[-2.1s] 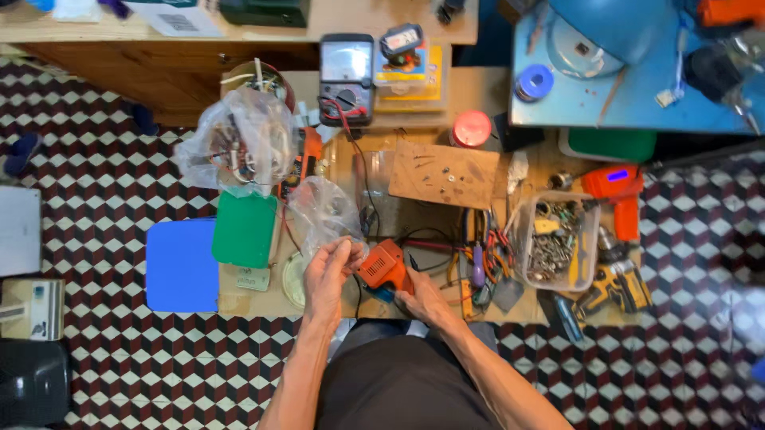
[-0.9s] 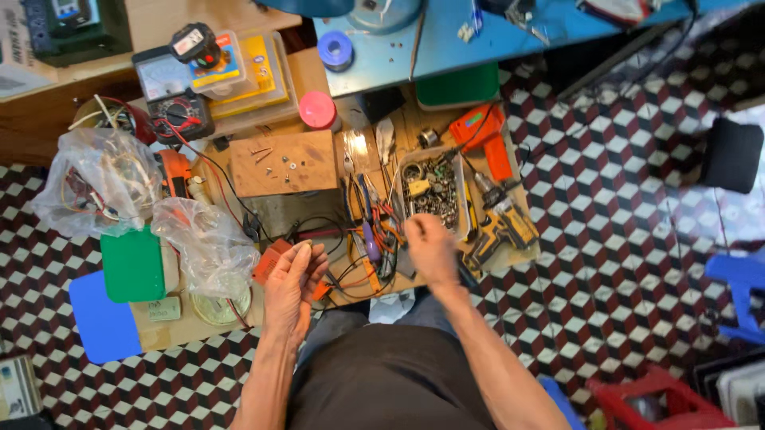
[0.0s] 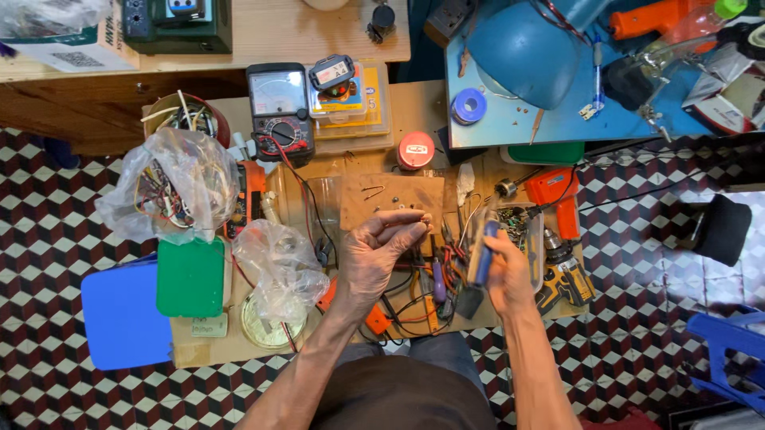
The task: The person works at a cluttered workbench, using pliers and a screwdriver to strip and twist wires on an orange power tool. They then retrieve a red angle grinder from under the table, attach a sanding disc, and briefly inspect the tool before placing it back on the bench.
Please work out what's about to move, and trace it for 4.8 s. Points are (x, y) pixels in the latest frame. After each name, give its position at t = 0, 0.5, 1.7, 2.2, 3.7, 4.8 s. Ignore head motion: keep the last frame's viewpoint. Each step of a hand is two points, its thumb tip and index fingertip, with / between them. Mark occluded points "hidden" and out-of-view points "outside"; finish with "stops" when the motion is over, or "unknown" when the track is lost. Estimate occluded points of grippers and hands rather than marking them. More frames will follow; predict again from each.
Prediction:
blue-handled pliers: (483, 245) (497, 223) (490, 209) (488, 211) (477, 282) (464, 291)
small screw: (428, 219) (469, 198) (474, 181) (476, 182) (471, 262) (455, 271)
left hand: (416, 231)/(418, 214) (461, 212)/(462, 196) (469, 193)/(455, 156) (473, 191)/(458, 158) (467, 263)/(468, 261) (453, 275)/(450, 269)
right hand: (491, 238)/(480, 227) (473, 244)/(464, 249) (469, 229)/(480, 198) (468, 228)/(481, 233) (457, 289)/(457, 308) (448, 303)/(448, 314)

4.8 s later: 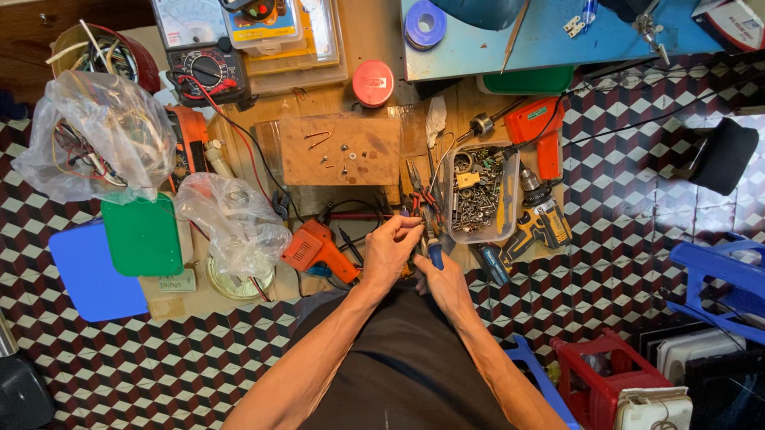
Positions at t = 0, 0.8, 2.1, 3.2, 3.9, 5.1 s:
blue-handled pliers: (432, 245) (402, 174) (388, 246) (371, 213) hidden hidden
left hand: (420, 228)/(418, 220) (297, 168)/(284, 143) (397, 265)/(375, 235) (382, 227)/(362, 225) (367, 210)/(368, 219) (368, 206)/(366, 213)
right hand: (417, 256)/(419, 267) (376, 185)/(385, 192) (378, 257)/(376, 267) (355, 208)/(359, 220) (345, 200)/(348, 212) (338, 196)/(338, 205)

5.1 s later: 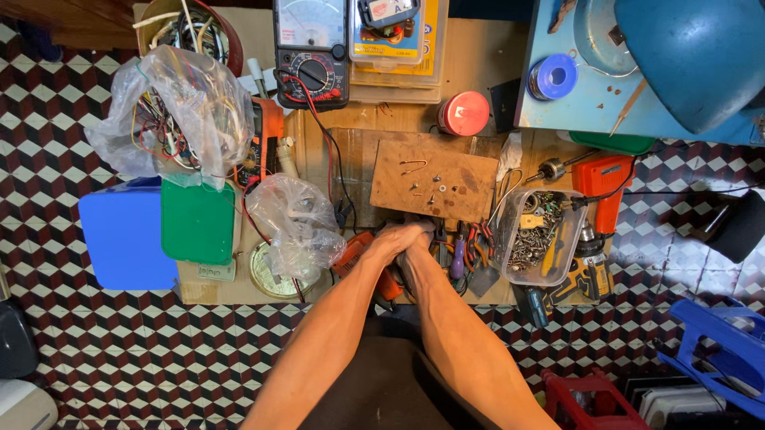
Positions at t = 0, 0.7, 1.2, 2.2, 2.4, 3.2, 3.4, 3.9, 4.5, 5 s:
orange soldering gun: (355, 253) (355, 253) (355, 253) (390, 266) (387, 262) (369, 269) stops
blue-handled pliers: hidden hidden hidden (445, 263) (453, 276) (546, 256) (555, 248) (550, 258) stops
small screw: hidden hidden hidden hidden hidden hidden hidden (463, 260) (609, 283) (635, 204)
left hand: (432, 227)/(420, 230) (425, 211)/(417, 215) (417, 211)/(412, 217) (388, 242)/(392, 234) (381, 250)/(384, 240) (412, 255)/(404, 245) (413, 245)/(400, 239) (457, 264)/(456, 257) (589, 300)/(598, 276) (622, 223)/(624, 198)
right hand: (396, 208)/(393, 216) (390, 202)/(387, 208) (391, 201)/(387, 206) (430, 249)/(426, 251) (442, 259)/(439, 262) (525, 259)/(552, 254) (536, 258)/(572, 245) (536, 311)/(534, 297) (615, 297)/(620, 279) (651, 217)/(647, 201)

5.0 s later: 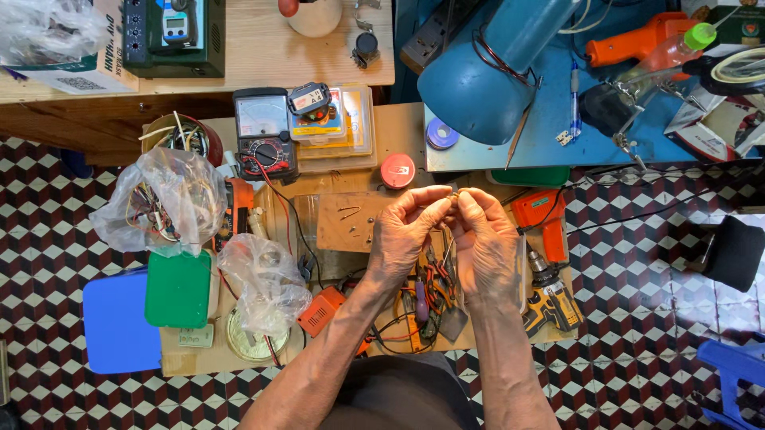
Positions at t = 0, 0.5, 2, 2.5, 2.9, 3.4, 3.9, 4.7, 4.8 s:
bent copper wire tip: (349, 211) (349, 211) (343, 206) (350, 217) (352, 259) (346, 266) (353, 269) (362, 278) (364, 282)
small screw: (455, 193) (457, 188) (411, 308) (395, 296) (362, 281) (342, 286) (345, 290) (352, 298) (354, 301)
left hand: (443, 205)/(448, 191) (444, 201)/(449, 187) (332, 228)/(327, 216) (344, 233)/(342, 225) (336, 281)/(342, 272) (330, 281)/(336, 275) (333, 285)/(337, 281) (341, 298)/(347, 291) (343, 302)/(349, 295)
right hand: (470, 201)/(468, 192) (472, 195)/(468, 187) (420, 309)/(416, 302) (405, 300)/(403, 289) (373, 286)/(370, 275) (352, 294)/(351, 283) (353, 295)/(354, 286) (359, 305)/(361, 295) (362, 306)/(364, 294)

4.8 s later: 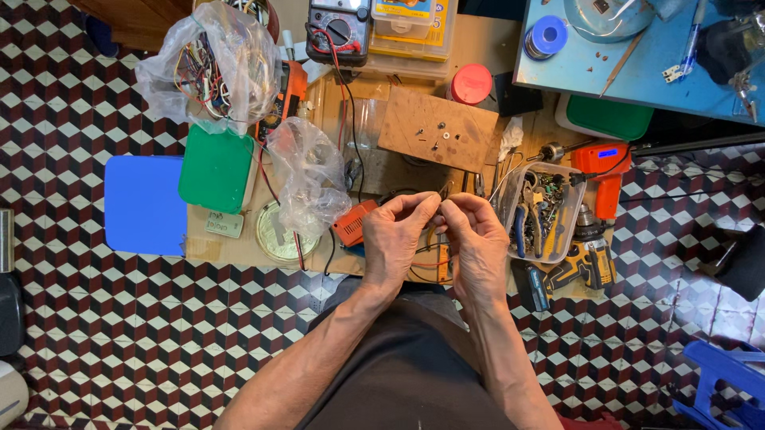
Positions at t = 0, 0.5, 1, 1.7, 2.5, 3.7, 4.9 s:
orange soldering gun: (355, 223) (368, 229) (376, 229) (436, 266) (479, 280) (468, 283) (482, 295)
bent copper wire tip: (445, 190) (444, 239) (427, 201) (495, 219) (513, 229) (522, 212) (513, 212)
left hand: (432, 199)/(435, 196) (369, 253)/(350, 237) (379, 248)/(375, 203) (443, 282)/(444, 235) (502, 292)/(485, 244) (488, 242)/(478, 262) (505, 227)/(509, 225)
right hand: (452, 207)/(453, 197) (454, 245)/(453, 240) (429, 208)/(428, 208) (496, 234)/(492, 228) (525, 238)/(520, 231) (525, 225)/(520, 219) (523, 224)/(515, 217)

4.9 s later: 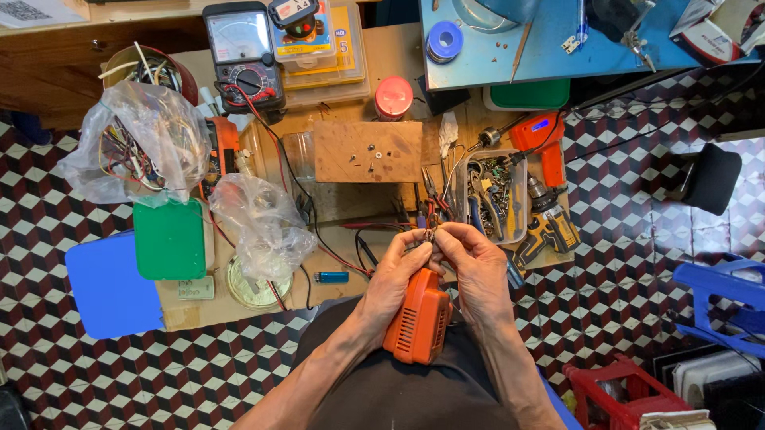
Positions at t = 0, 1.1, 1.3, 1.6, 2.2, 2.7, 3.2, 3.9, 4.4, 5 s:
orange soldering gun: (418, 317) (419, 312) (419, 311) (421, 313) (422, 313) (426, 314) (426, 315) (425, 316) (416, 316) (389, 304)
bent copper wire tip: (433, 225) (430, 222) (431, 222) (434, 222) (436, 222) (439, 225) (441, 221) (446, 223) (435, 220) (387, 215)
left hand: (423, 244)/(433, 237) (423, 240)/(434, 236) (424, 238)/(433, 233) (428, 241)/(436, 233) (428, 241)/(438, 236) (434, 241)/(440, 234) (438, 244)/(446, 231) (438, 245)/(447, 234) (430, 245)/(439, 232) (377, 235)/(389, 231)
right hand: (445, 234)/(438, 227) (449, 230)/(443, 226) (448, 235)/(444, 228) (452, 235)/(447, 227) (457, 232)/(448, 226) (453, 232)/(450, 229) (454, 228)/(449, 236) (462, 223)/(448, 246) (436, 231)/(439, 240) (499, 238)/(479, 256)

